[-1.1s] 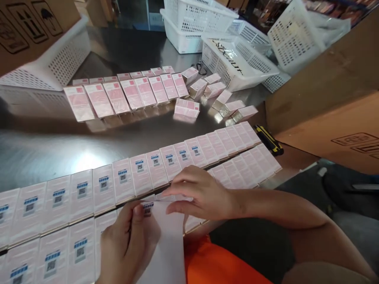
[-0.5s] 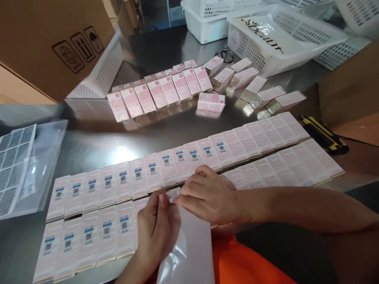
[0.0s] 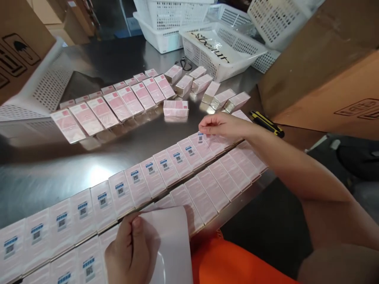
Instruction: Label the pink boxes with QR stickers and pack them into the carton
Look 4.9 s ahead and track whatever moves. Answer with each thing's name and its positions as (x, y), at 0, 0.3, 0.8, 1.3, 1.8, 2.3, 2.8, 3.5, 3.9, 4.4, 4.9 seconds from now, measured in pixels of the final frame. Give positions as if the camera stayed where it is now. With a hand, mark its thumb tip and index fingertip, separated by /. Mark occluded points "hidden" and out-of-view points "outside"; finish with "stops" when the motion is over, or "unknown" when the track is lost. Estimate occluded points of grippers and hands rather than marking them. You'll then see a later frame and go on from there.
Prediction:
white sticker backing sheet: (169, 246) (169, 242) (168, 241) (169, 241) (169, 242) (160, 273) outside outside outside outside outside
left hand: (135, 219)/(143, 214) (134, 217)/(140, 214) (135, 217)/(139, 214) (136, 217)/(140, 214) (136, 216)/(140, 213) (120, 219)/(135, 216) (126, 275)/(117, 238) outside outside outside outside
right hand: (198, 132)/(202, 134) (201, 139)/(206, 141) (200, 138)/(203, 142) (199, 139)/(202, 142) (199, 140)/(198, 134) (172, 230)/(167, 197) outside/(155, 279) outside outside (154, 223)/(156, 187) (153, 221)/(156, 200)

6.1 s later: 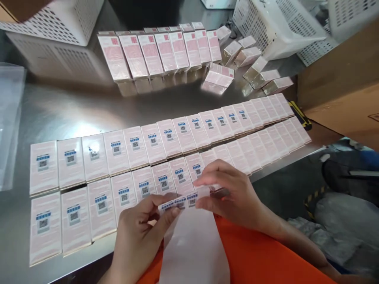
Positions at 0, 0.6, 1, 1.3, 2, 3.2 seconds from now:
white sticker backing sheet: (192, 239) (193, 233) (193, 230) (192, 229) (192, 231) (218, 219)
blue QR sticker: (192, 200) (213, 165) (213, 168) (212, 168) (210, 167) (199, 171)
left hand: (176, 204)/(172, 204) (175, 203)/(168, 202) (175, 202)/(169, 202) (174, 202)/(167, 201) (176, 202)/(168, 201) (195, 185)/(197, 196)
right hand: (193, 195)/(195, 183) (216, 161)/(215, 143) (220, 164)/(218, 150) (219, 165)/(219, 151) (217, 165)/(221, 146) (231, 161)/(232, 146)

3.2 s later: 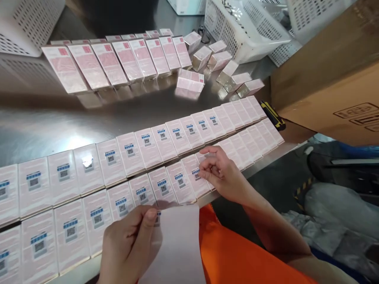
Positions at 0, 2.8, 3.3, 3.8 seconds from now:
blue QR sticker: (157, 219) (210, 167) stops
right hand: (199, 171)/(200, 155) (214, 164)/(219, 148) (214, 164)/(219, 150) (209, 165)/(223, 147)

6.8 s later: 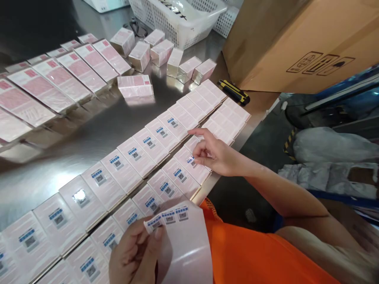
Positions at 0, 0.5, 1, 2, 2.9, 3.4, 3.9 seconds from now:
white sticker backing sheet: (185, 245) (184, 242) (185, 246) (182, 240) (185, 235) (185, 236) (184, 240)
blue QR sticker: (182, 213) (181, 212) (181, 211) (205, 146) (200, 150) stops
blue QR sticker: (169, 217) (169, 216) (169, 216) (167, 208) stops
blue QR sticker: (155, 223) (155, 222) (155, 222) (154, 214) stops
left hand: (159, 223)/(149, 217) (165, 223)/(150, 219) (161, 223)/(147, 217) (158, 216)/(146, 209) (166, 212)/(151, 209) (166, 211)/(150, 209) (164, 220)/(146, 209)
right hand: (195, 161)/(188, 135) (197, 161)/(190, 135) (192, 163)/(204, 126) (210, 144)/(209, 146) (198, 146)/(201, 148) (197, 147)/(200, 148) (195, 148)/(195, 113)

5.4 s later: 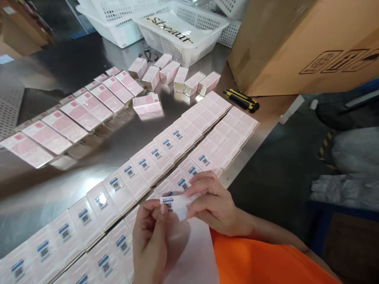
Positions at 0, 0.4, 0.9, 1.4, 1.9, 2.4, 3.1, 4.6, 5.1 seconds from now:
white sticker backing sheet: (189, 241) (187, 236) (185, 235) (186, 237) (186, 237) (187, 237) (188, 245) hidden hidden
blue QR sticker: (168, 204) (165, 205) (165, 207) (165, 208) (165, 208) (167, 208) (165, 206) (187, 126) (187, 126)
left hand: (164, 204)/(158, 208) (163, 206)/(153, 206) (164, 207)/(153, 206) (163, 208)/(151, 207) (163, 209)/(150, 207) (165, 208)/(150, 207) (160, 208)/(156, 206) unknown
right hand: (189, 213)/(188, 219) (218, 144)/(219, 127) (217, 148)/(216, 133) (217, 147)/(217, 133) (215, 149)/(217, 136) (213, 149)/(223, 130) (175, 204)/(168, 203) (189, 125)/(187, 110) (189, 125)/(187, 112)

